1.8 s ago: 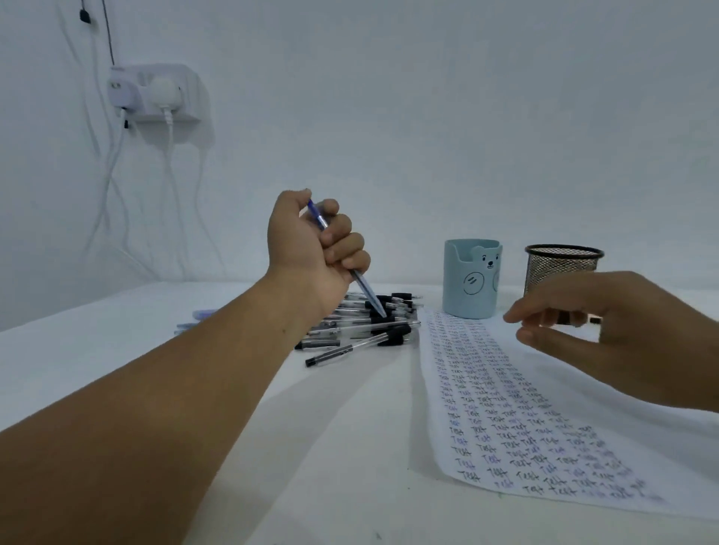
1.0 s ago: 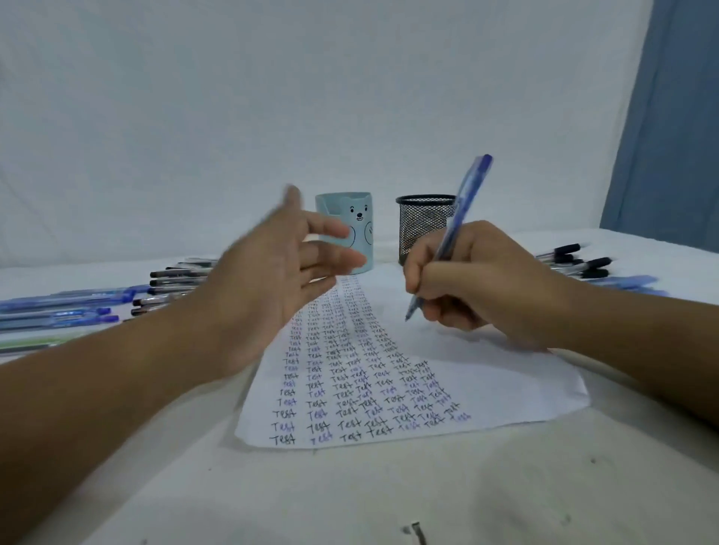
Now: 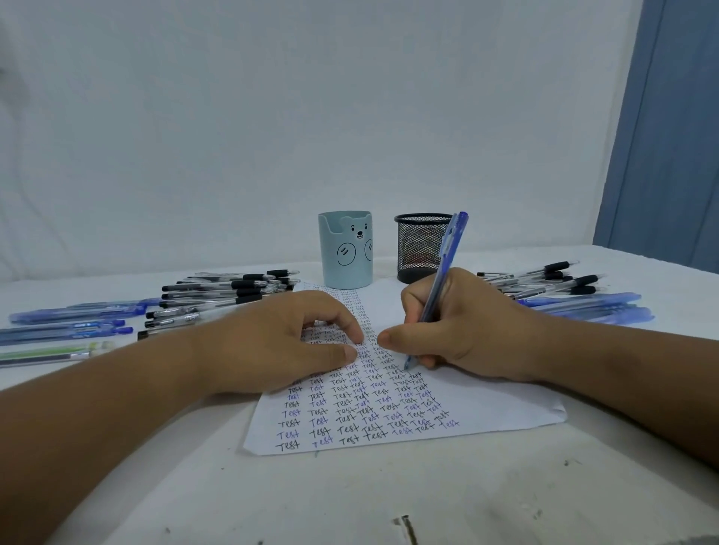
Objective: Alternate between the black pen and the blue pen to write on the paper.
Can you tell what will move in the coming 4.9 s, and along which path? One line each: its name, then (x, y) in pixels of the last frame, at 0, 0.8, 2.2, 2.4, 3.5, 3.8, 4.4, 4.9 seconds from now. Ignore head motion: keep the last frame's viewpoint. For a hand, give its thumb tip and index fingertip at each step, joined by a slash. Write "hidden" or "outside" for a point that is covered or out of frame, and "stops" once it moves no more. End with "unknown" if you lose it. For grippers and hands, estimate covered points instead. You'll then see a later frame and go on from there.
blue retractable pen: (436, 290) (437, 285) (427, 236) (413, 240) (582, 308) (582, 308) hidden hidden
left hand: (363, 352)/(368, 334) (360, 351)/(366, 336) (357, 351)/(367, 334) (366, 346)/(369, 333) (367, 348)/(375, 325) (372, 346)/(375, 328) (224, 326)/(212, 318) (229, 340)/(209, 337)
right hand: (378, 335)/(419, 340) (386, 330)/(431, 336) (425, 234)/(426, 260) (419, 242)/(416, 259) (541, 282)/(521, 273) (530, 271)/(515, 273) (336, 324)/(327, 331) (332, 322)/(318, 320)

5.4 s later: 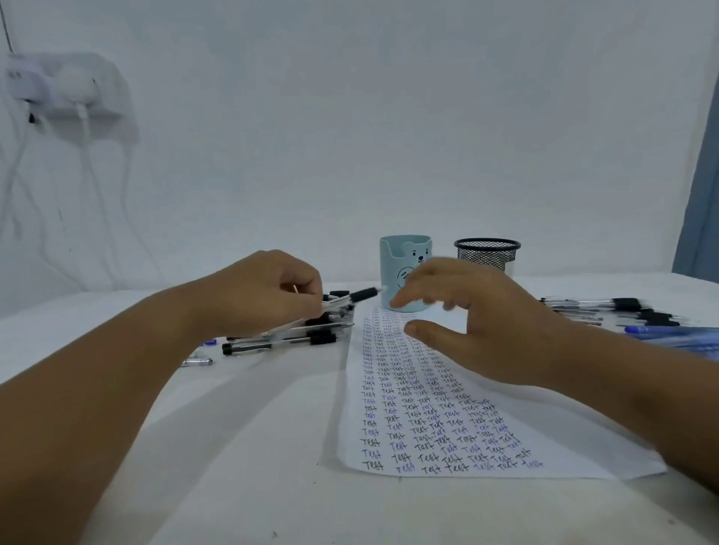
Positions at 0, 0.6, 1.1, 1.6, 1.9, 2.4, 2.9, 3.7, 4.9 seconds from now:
black pen with clear barrel: (320, 309) (408, 285) (456, 253) (519, 311) (514, 313) (515, 313) (518, 313) (523, 307) (587, 284)
left hand: (315, 307)/(306, 319) (349, 249)/(395, 270) (353, 248)/(388, 270) (412, 377)/(417, 357) (413, 380)/(419, 362) (412, 379)/(419, 362) (410, 377)/(418, 362) (405, 371)/(416, 358) (421, 359)/(418, 350)
right hand: (407, 323)/(391, 302) (425, 293)/(418, 295) (446, 291)/(467, 290) (448, 357)/(494, 359) (462, 364)/(503, 364) (461, 363)/(504, 363) (465, 365)/(506, 362) (458, 351)/(507, 356) (588, 283)/(567, 280)

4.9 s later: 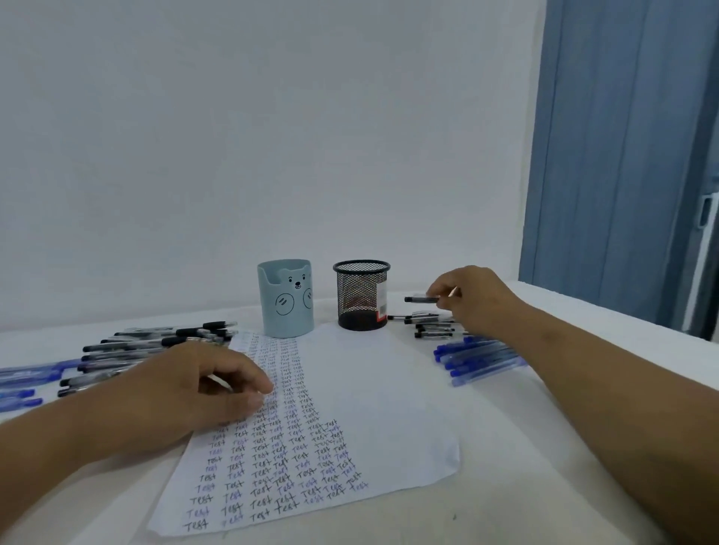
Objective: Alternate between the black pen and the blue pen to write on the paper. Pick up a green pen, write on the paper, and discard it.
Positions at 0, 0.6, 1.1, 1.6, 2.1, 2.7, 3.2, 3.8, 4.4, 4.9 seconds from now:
green pen: outside outside outside outside outside (34, 322) (213, 306) (360, 344) (359, 348) (345, 310)
left hand: (272, 397)/(276, 386) (234, 360)/(241, 358) outside/(24, 391) outside/(7, 421) (4, 434)/(25, 410) (63, 288)/(69, 283) (188, 272)/(189, 269) (291, 402)/(293, 401) (287, 404)/(293, 401) (300, 299)/(309, 258)
right hand: (443, 299)/(428, 297) (392, 316)/(380, 318) (224, 426)/(250, 415) (206, 426)/(247, 412) (213, 419)/(244, 414) (214, 413)/(240, 416) (236, 344)/(244, 337) (297, 375)/(340, 386) (307, 381)/(343, 393) (318, 326)/(368, 347)

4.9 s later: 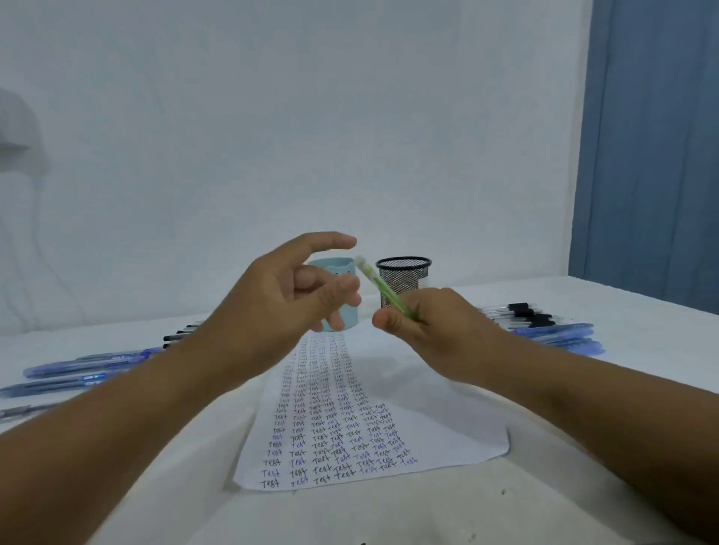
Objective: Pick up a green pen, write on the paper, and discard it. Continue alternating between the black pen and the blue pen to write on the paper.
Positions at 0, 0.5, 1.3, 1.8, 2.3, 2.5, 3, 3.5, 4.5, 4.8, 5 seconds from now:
green pen: (393, 298) (702, 318) outside outside hidden hidden hidden hidden hidden hidden hidden
black pen with clear barrel: hidden hidden hidden hidden hidden hidden hidden (228, 358) (250, 322) (319, 317) (315, 318)
left hand: (354, 286)/(360, 250) (579, 309)/(596, 302) outside outside outside outside (619, 384)/(679, 364) (234, 362)/(240, 362) (229, 307)/(244, 317) (296, 309)/(305, 306) (262, 313)/(296, 321)
right hand: (369, 312)/(415, 334) outside outside outside outside outside (650, 387)/(641, 381) (330, 384)/(328, 377) (315, 342)/(304, 316) (333, 312)/(338, 317) (340, 312)/(342, 322)

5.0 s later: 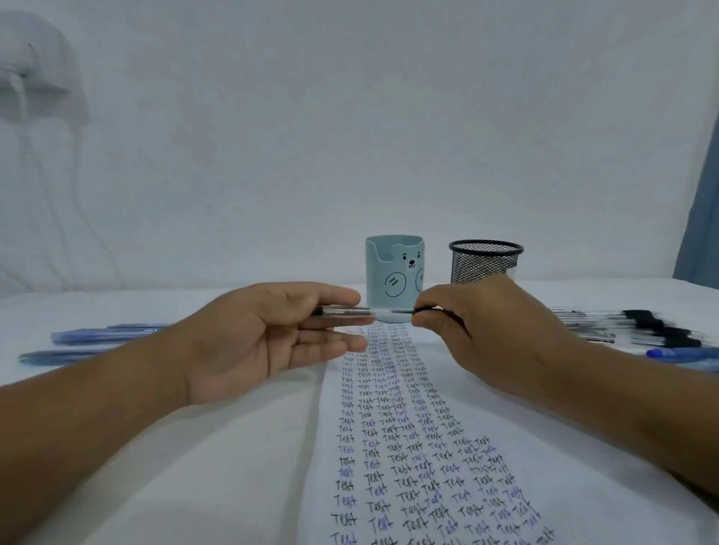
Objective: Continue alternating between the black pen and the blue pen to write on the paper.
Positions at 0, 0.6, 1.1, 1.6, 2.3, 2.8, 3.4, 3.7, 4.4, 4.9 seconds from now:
black pen with clear barrel: (384, 311) (435, 294) (543, 335) (526, 338) (533, 339) (532, 336) (513, 293) (492, 298) (502, 310) (589, 320)
left hand: (319, 299)/(362, 313) (390, 345)/(388, 339) (395, 420)/(403, 398) (401, 417)/(407, 400) (400, 416)/(407, 401) (398, 413)/(406, 402) (398, 413)/(408, 402) (399, 410)/(408, 402) (397, 413)/(409, 404) (407, 412)/(412, 383)
right hand: (414, 306)/(413, 317) (449, 327)/(464, 351) (437, 381)/(504, 400) (441, 386)/(498, 412) (448, 387)/(512, 405) (451, 384)/(515, 399) (490, 275)/(487, 317) (482, 292)/(476, 325) (497, 307)/(476, 304) (606, 306)/(567, 298)

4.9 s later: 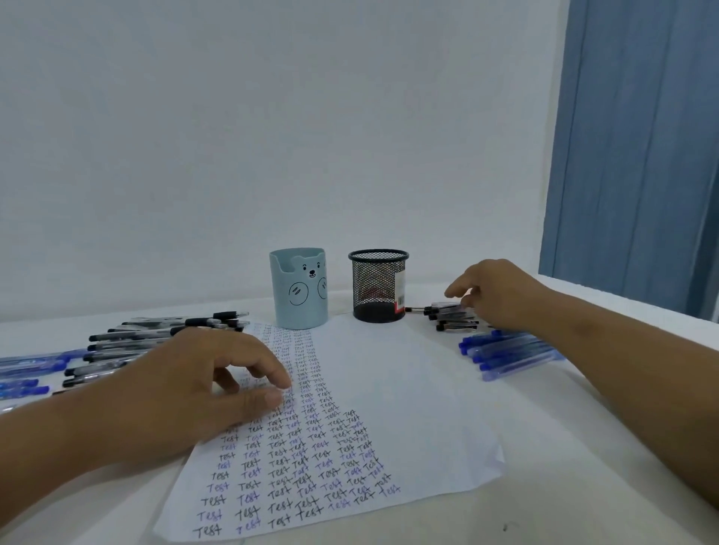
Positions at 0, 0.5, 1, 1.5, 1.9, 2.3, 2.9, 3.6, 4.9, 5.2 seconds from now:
blue retractable pen: (22, 392) (22, 392) (22, 392) outside (55, 270) (186, 302) (253, 326) (393, 322) stops
left hand: (278, 399)/(296, 377) (233, 354)/(243, 350) outside/(8, 371) (9, 390)/(7, 393) (39, 238)/(63, 245) (129, 246)/(140, 263) (205, 279)/(232, 270) (304, 406)/(316, 387) stops
right hand: (473, 298)/(447, 295) (369, 329)/(351, 327) (286, 385)/(270, 387) (267, 418)/(257, 413) (267, 414)/(261, 411) (288, 362)/(279, 349) (293, 370)/(307, 380) (312, 358)/(358, 380) (331, 367)/(372, 380) (335, 364)/(373, 377)

